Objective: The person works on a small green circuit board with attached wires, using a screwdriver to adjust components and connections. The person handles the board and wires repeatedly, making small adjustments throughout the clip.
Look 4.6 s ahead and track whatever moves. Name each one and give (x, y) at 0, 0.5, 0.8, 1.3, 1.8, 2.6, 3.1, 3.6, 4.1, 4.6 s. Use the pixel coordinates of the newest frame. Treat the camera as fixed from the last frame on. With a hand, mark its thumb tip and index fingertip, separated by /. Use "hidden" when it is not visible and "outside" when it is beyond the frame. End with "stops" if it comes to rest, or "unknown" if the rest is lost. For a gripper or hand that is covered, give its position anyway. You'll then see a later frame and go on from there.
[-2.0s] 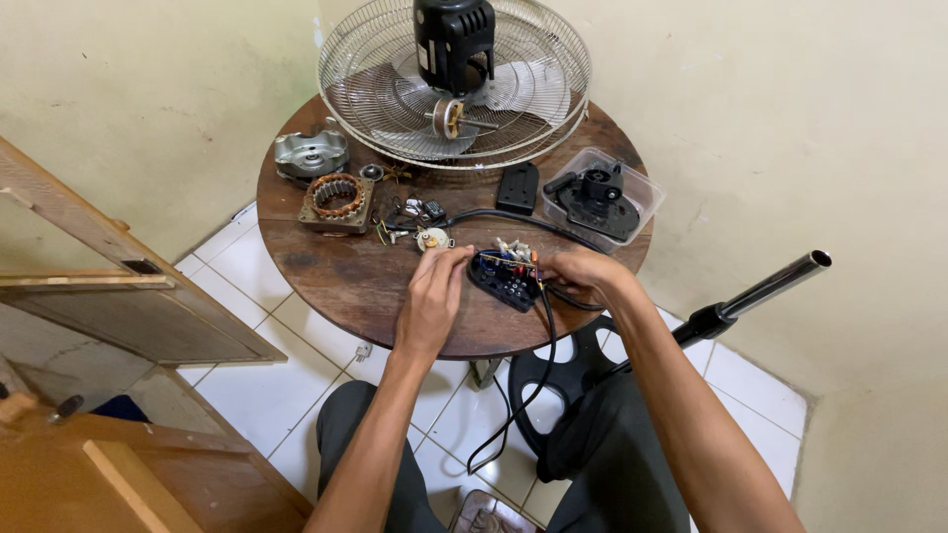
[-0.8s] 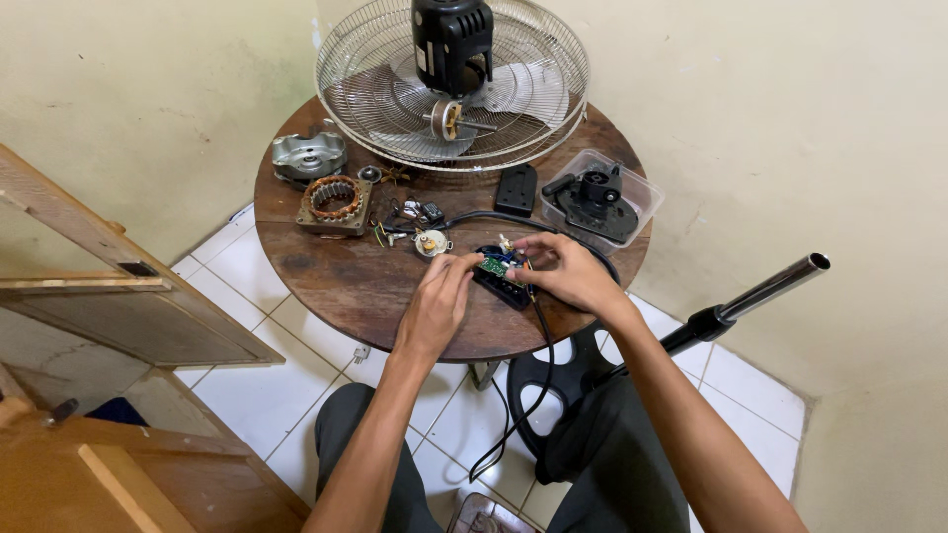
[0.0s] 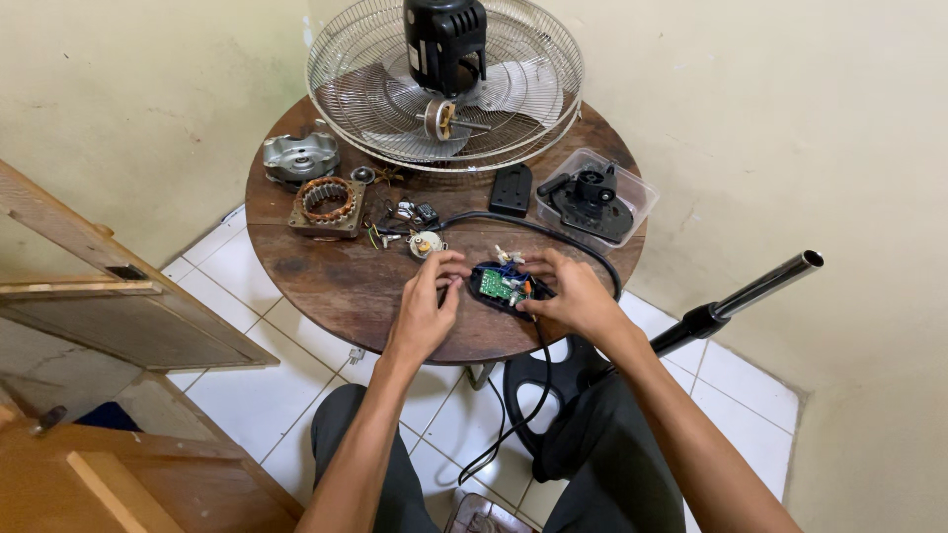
small green circuit board with wires: (501, 286) (498, 286) (498, 283) (495, 283) (500, 291) (495, 289) (500, 295) (513, 299) stops
black plastic switch housing with power cord: (505, 292) (503, 293) (503, 296) (498, 295) (501, 299) (496, 299) (503, 301) (517, 304) stops
left hand: (458, 281)/(460, 255) (460, 284)/(462, 258) (461, 283)/(464, 260) (461, 286)/(465, 261) (462, 286)/(466, 260) (463, 284)/(468, 259) (472, 294)/(481, 271) (488, 297)/(492, 271) (511, 309)/(497, 285) (507, 302)/(491, 279)
right hand: (517, 309)/(523, 256) (515, 307)/(528, 257) (494, 293)/(527, 261) (484, 301)/(520, 247) (490, 301)/(499, 266) (493, 298)/(499, 273) (495, 295)/(500, 269) (522, 330)/(551, 284) (524, 328)/(539, 303) (524, 330)/(534, 311)

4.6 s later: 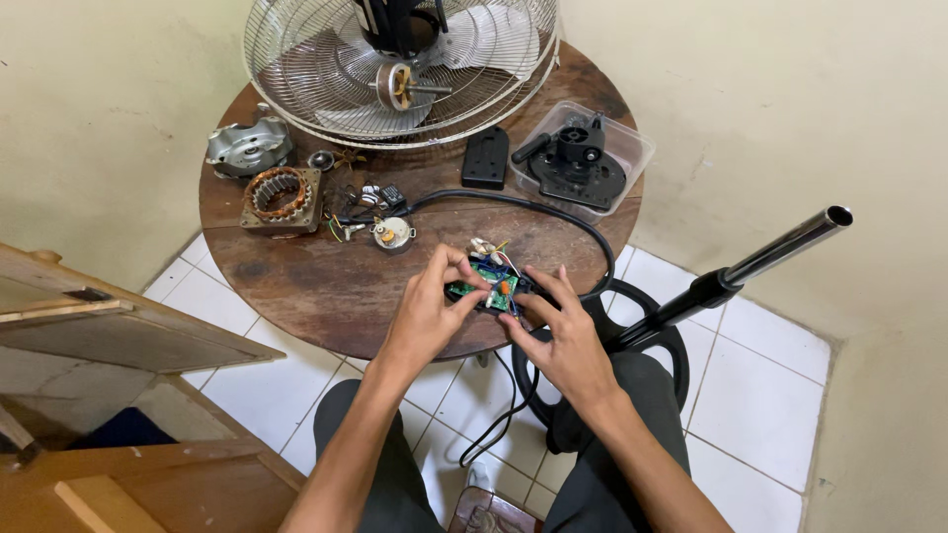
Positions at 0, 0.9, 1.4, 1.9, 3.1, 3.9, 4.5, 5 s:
small green circuit board with wires: (493, 287) (495, 286) (497, 282) (497, 285) (520, 254) (511, 250) (510, 253) (520, 257)
black plastic switch housing with power cord: (496, 292) (497, 289) (501, 286) (502, 288) (522, 261) (512, 258) (512, 261) (523, 264)
black-handled screwdriver: (532, 147) (532, 147) (532, 147) (532, 147) (550, 138) (501, 141) (472, 239) (499, 232)
left hand: (484, 291)/(463, 268) (484, 300)/(475, 281) (481, 310)/(486, 291) (480, 311)/(491, 295) (549, 159)/(547, 128) (485, 130)/(492, 128) (459, 220)/(464, 226) (513, 229)/(503, 227)
right hand: (504, 322)/(514, 299) (506, 317)/(512, 286) (507, 317)/(515, 286) (507, 318)/(519, 286) (529, 283)/(526, 248) (529, 285)/(533, 231) (526, 283)/(530, 248) (527, 283)/(524, 262)

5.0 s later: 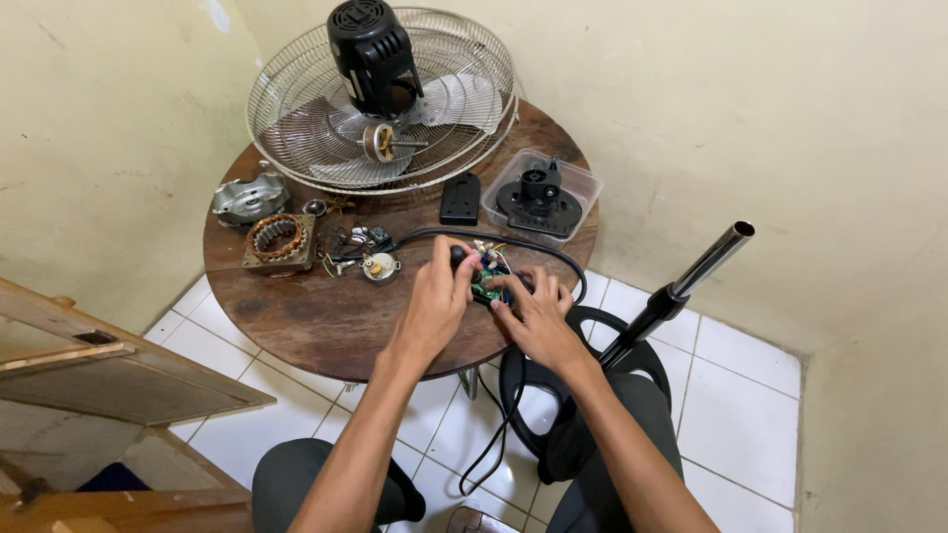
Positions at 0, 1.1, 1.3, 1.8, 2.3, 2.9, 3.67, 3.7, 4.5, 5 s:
black-handled screwdriver: (464, 261) (492, 255) (503, 264) (504, 259) (501, 255) (499, 258) (493, 264) (488, 263) (487, 261) (475, 262)
left hand: (474, 256)/(467, 256) (507, 250)/(474, 242) (494, 260)/(513, 232) (504, 252)/(518, 227) (498, 255)/(518, 226) (496, 262)/(511, 229) (510, 267)/(510, 245) (507, 263)/(505, 246) (501, 263)/(497, 229) (487, 260)/(467, 234)
right hand: (494, 307)/(491, 289) (496, 307)/(493, 287) (498, 307)/(498, 284) (495, 300)/(496, 287) (488, 315)/(494, 287) (489, 312)/(492, 288) (490, 322)/(516, 270) (490, 322)/(516, 271) (490, 321)/(517, 282) (488, 321)/(515, 283)

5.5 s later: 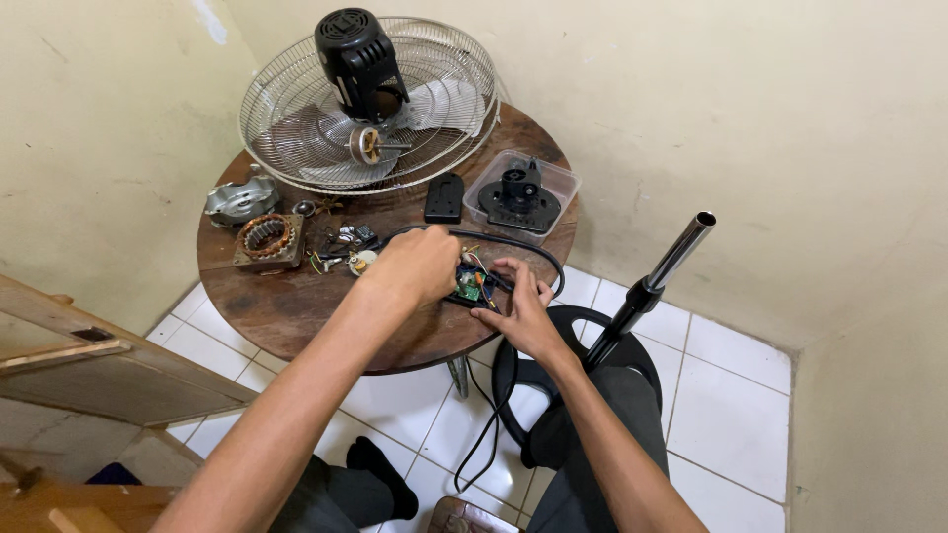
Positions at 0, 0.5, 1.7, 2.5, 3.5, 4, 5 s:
black plastic switch housing with power cord: (472, 290) (473, 280) (472, 279) (482, 271) (473, 301) (473, 285) (473, 292)
black-handled screwdriver: (458, 272) (450, 292) (457, 294) (467, 287) (456, 304) stops
left hand: (440, 269)/(439, 265) (436, 300)/(437, 296) (463, 302)/(460, 316) (462, 295)/(473, 287) (441, 326)/(447, 312) (441, 327)/(460, 303) (465, 313)/(470, 300)
right hand: (471, 315)/(498, 263) (486, 307)/(489, 255) (487, 313)/(478, 251) (493, 301)/(488, 241) (493, 330)/(475, 274) (487, 318)/(483, 256) (480, 329)/(491, 278)

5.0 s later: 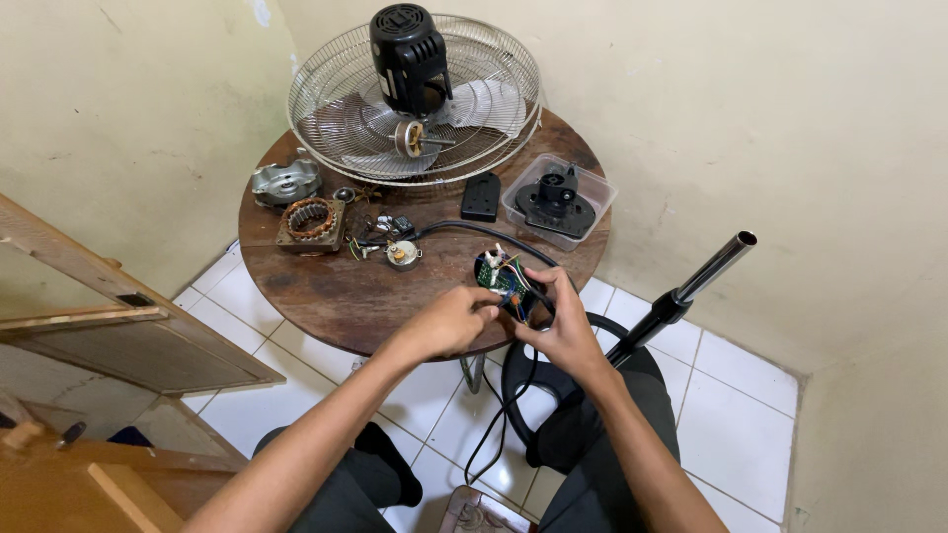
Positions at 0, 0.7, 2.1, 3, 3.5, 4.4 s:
small green circuit board with wires: (504, 281) (486, 288) (487, 299) (471, 291) (463, 286) (461, 290)
black plastic switch housing with power cord: (510, 289) (492, 293) (498, 298) (501, 292) (469, 292) (464, 293)
left hand: (500, 308)/(504, 295) (475, 291)/(459, 283) (481, 285)/(481, 269) (488, 278)/(489, 269) (443, 256)/(435, 241) (447, 269)/(438, 252)
right hand: (513, 325)/(528, 276) (491, 322)/(502, 271) (474, 315)/(500, 273) (477, 316)/(499, 271) (473, 324)/(491, 278) (461, 309)/(460, 282)

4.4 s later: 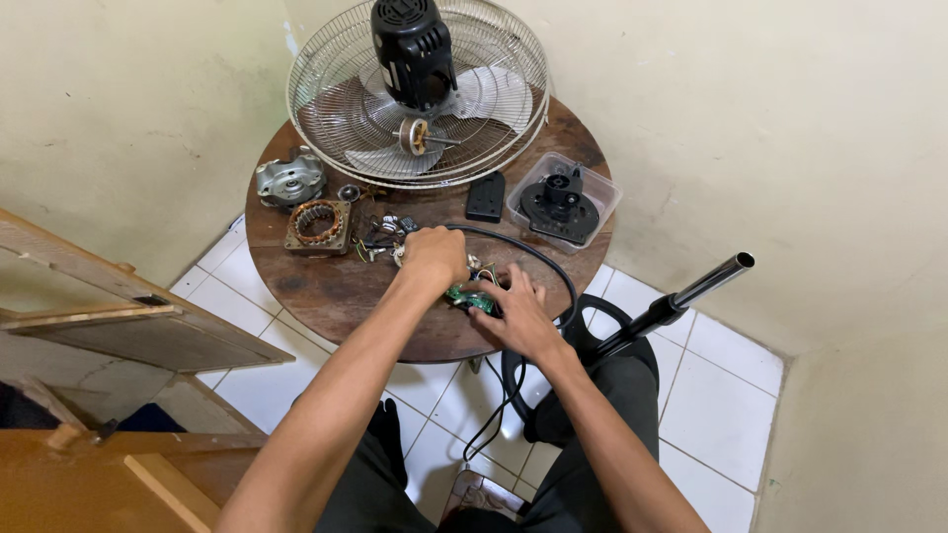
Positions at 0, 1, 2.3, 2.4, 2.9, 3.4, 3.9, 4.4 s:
left hand: (459, 276)/(449, 257) (462, 287)/(455, 271) (474, 284)/(453, 261) (475, 285)/(452, 262) (466, 279)/(453, 266) (461, 276)/(456, 264) (462, 279)/(458, 268) (468, 258)/(464, 252)
right hand: (473, 317)/(471, 289) (473, 312)/(474, 284) (477, 314)/(475, 284) (474, 314)/(474, 284) (475, 313)/(474, 284) (473, 315)/(477, 280) (473, 314)/(498, 273) (472, 314)/(503, 273)

